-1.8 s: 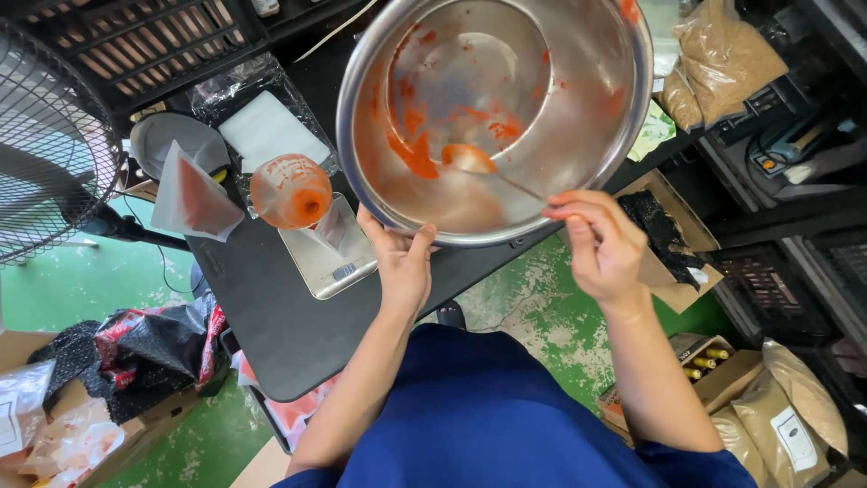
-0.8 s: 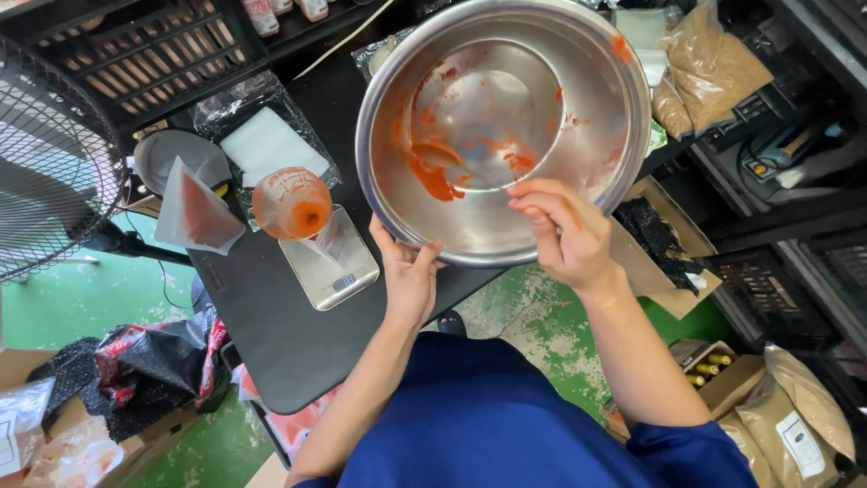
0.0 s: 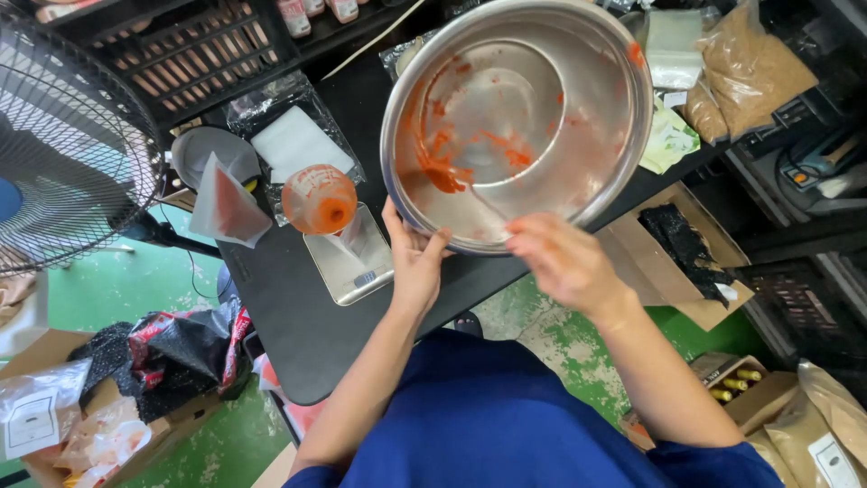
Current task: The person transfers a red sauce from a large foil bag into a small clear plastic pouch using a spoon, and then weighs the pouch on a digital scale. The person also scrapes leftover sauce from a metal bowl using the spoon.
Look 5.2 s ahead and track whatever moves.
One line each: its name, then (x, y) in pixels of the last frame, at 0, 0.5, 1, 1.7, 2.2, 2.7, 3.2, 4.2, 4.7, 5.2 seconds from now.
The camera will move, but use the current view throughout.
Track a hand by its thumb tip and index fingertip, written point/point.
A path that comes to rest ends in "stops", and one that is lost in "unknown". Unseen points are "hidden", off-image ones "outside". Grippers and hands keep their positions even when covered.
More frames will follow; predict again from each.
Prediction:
stainless steel mixing bowl: (515, 125) (533, 137) (538, 151) (505, 168) (483, 186) (477, 161) (496, 165) (523, 168) (519, 176) (519, 182)
long metal spoon: (485, 203) (538, 196) (517, 199) (494, 204) (367, 228) (485, 187) (465, 225) (478, 231) (473, 235) (492, 204)
left hand: (447, 232)/(397, 190) (452, 234)/(411, 192) (445, 239)/(419, 204) (447, 251)/(408, 213) (436, 256)/(401, 225) (436, 248)/(389, 215) (443, 249)/(401, 211) (449, 251)/(411, 207) (452, 258)/(414, 214) (451, 261)/(415, 216)
right hand: (522, 250)/(509, 243) (612, 184)/(587, 214) (594, 200)/(582, 217) (580, 222)/(556, 232) (401, 293)/(407, 283) (511, 197)/(506, 198) (478, 256)/(469, 246) (504, 272)/(489, 265) (502, 268)/(478, 261) (515, 244)/(492, 232)

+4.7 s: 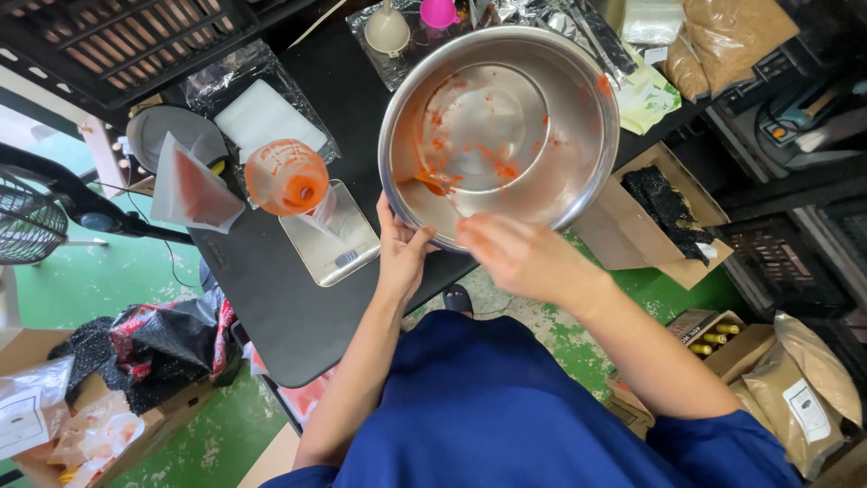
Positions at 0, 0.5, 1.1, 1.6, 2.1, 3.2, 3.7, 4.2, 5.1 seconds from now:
stainless steel mixing bowl: (499, 138) (499, 144) (517, 147) (513, 143) (523, 130) (531, 120) (516, 118) (538, 146) (535, 156)
long metal spoon: (451, 201) (470, 167) (478, 149) (462, 192) (480, 174) (510, 195) (494, 191) (509, 198) (500, 204)
left hand: (434, 228)/(392, 184) (433, 231)/(393, 186) (439, 230)/(401, 183) (437, 228)/(398, 182) (443, 218)/(403, 170) (444, 208)/(409, 166) (446, 209)/(409, 167) (442, 220)/(420, 180) (440, 227)/(425, 194)
right hand: (483, 234)/(458, 227) (495, 207)/(471, 197) (493, 213)/(479, 206) (483, 240)/(466, 231) (502, 220)/(493, 211) (555, 228)/(534, 229) (552, 221)/(543, 221) (568, 216)/(562, 214) (558, 225)/(551, 223)

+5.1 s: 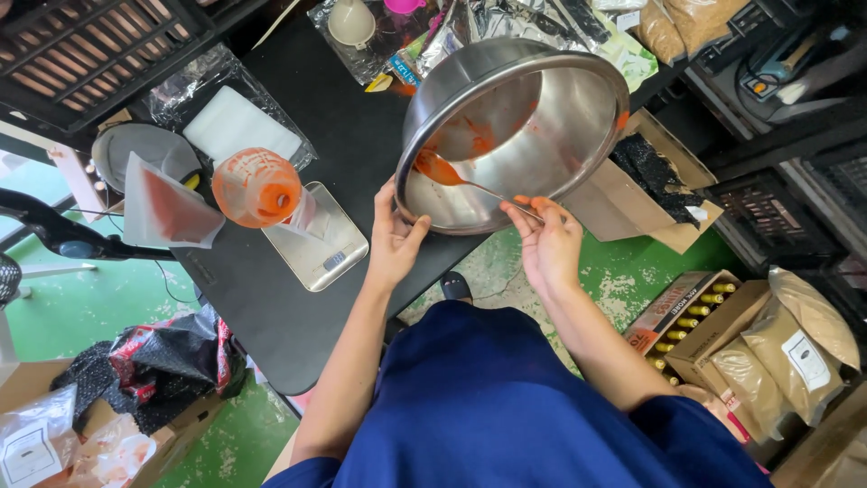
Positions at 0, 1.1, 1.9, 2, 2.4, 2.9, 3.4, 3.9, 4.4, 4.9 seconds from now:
stainless steel mixing bowl: (512, 136) (494, 155) (496, 141) (496, 141) (505, 166) (493, 169) (488, 185) (481, 159) (492, 147) (498, 150)
long metal spoon: (482, 188) (525, 135) (520, 177) (519, 176) (512, 158) (541, 138) (482, 167) (462, 196) (469, 190) (491, 152)
left hand: (424, 218)/(404, 186) (421, 230)/(392, 191) (414, 221)/(397, 182) (413, 222)/(397, 182) (421, 230)/(407, 188) (411, 227)/(400, 179) (412, 225)/(406, 169) (402, 212)/(389, 155) (406, 209)/(389, 155) (413, 209)/(396, 156)
right hand: (543, 204)/(535, 202) (588, 164)/(578, 162) (583, 183)/(571, 182) (583, 182)/(571, 180) (579, 161)/(570, 161) (610, 154)/(599, 151) (532, 175)/(515, 178) (499, 213)/(487, 214) (502, 221)/(489, 221) (535, 184)/(520, 186)

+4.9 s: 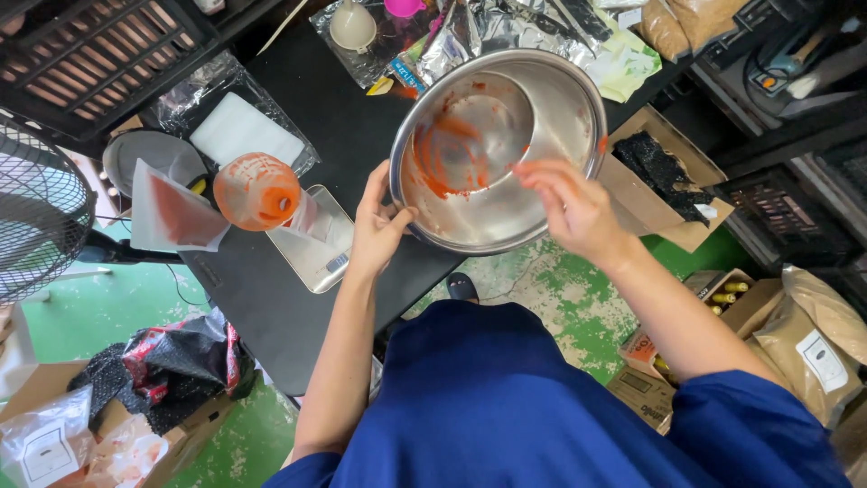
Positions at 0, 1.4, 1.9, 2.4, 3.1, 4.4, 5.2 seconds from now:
stainless steel mixing bowl: (497, 150) (504, 126) (481, 108) (508, 113) (444, 132) (486, 137) (546, 157)
long metal spoon: (488, 153) (467, 145) (535, 125) (511, 171) (430, 158) (496, 212) (507, 185)
left hand: (413, 210)/(396, 159) (419, 204)/(389, 157) (405, 196)/(369, 151) (419, 193)/(389, 149) (403, 213)/(363, 183) (419, 224)/(382, 183) (455, 222)/(439, 180)
right hand: (532, 184)/(517, 186) (498, 189)/(486, 183) (563, 165)/(552, 165) (557, 175)/(542, 184) (514, 166)/(498, 172) (531, 243)/(520, 237) (517, 181)/(512, 184)

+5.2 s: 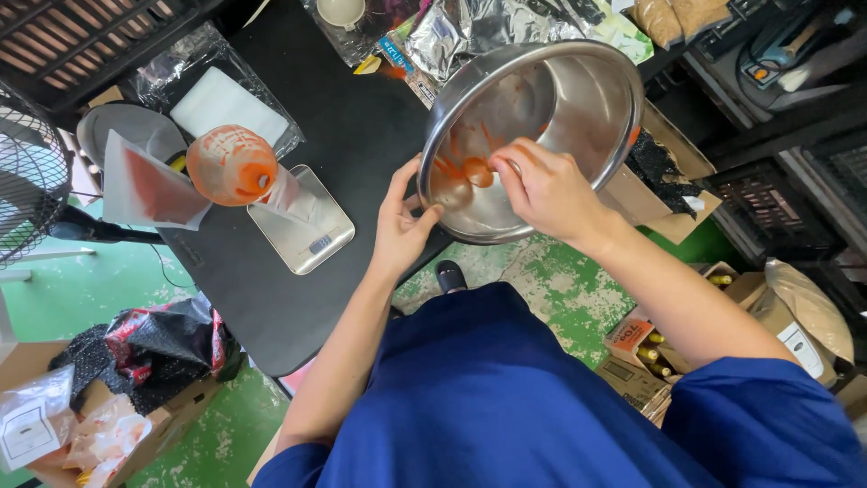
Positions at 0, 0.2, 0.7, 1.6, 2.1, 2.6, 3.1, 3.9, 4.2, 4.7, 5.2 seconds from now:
stainless steel mixing bowl: (530, 140) (532, 139) (529, 149) (492, 140) (457, 141) (399, 154) (387, 177) (394, 209) (393, 233) (415, 356) (424, 478)
long metal spoon: (488, 165) (481, 159) (473, 149) (516, 144) (426, 141) (412, 133) (406, 155) (401, 214) (406, 234) (432, 341) (441, 464)
left hand: (437, 204)/(422, 160) (439, 201)/(425, 157) (441, 200)/(433, 152) (413, 195)/(403, 147) (395, 201)/(372, 156) (362, 225)/(328, 185) (361, 253)/(320, 224) (386, 289)/(339, 282) (391, 316)/(344, 311) (448, 436)/(395, 447) outside
right hand: (498, 162)/(493, 165) (487, 145)/(485, 152) (475, 117)/(473, 130) (564, 105)/(548, 115) (450, 93)/(440, 108) (446, 86)/(449, 92) (421, 105)/(418, 113) (392, 146)/(394, 165) (399, 167)/(401, 186) (414, 283)/(421, 300) (393, 421)/(410, 432)

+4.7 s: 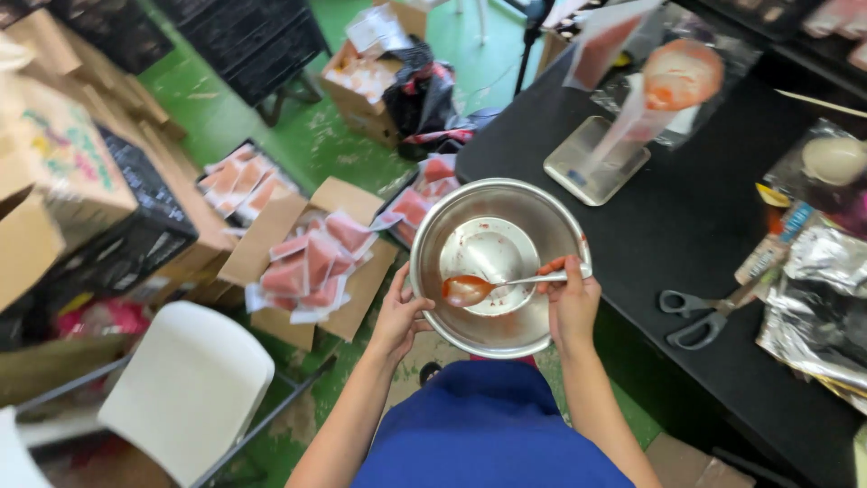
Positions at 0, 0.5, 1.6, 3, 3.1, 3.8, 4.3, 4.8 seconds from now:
stainless steel mixing bowl: (500, 267) (398, 286) (360, 331) (506, 207) (521, 206) (535, 205) (597, 247) (721, 217)
long metal spoon: (515, 282) (418, 297) (381, 333) (546, 210) (566, 206) (687, 84) (783, 170) (694, 269)
left hand: (433, 306)/(416, 262) (360, 359)/(319, 330) (358, 419)/(307, 411) (455, 262)/(426, 228) (463, 250)/(440, 212) (463, 215)/(464, 178) (522, 232)/(535, 201) (657, 229)/(638, 196)
right hand: (571, 256)/(555, 265) (457, 246)/(448, 263) (389, 271)/(390, 290) (606, 173)/(589, 191) (632, 176)/(613, 191) (671, 119)/(667, 116) (857, 221)/(838, 217) (716, 290)/(720, 287)

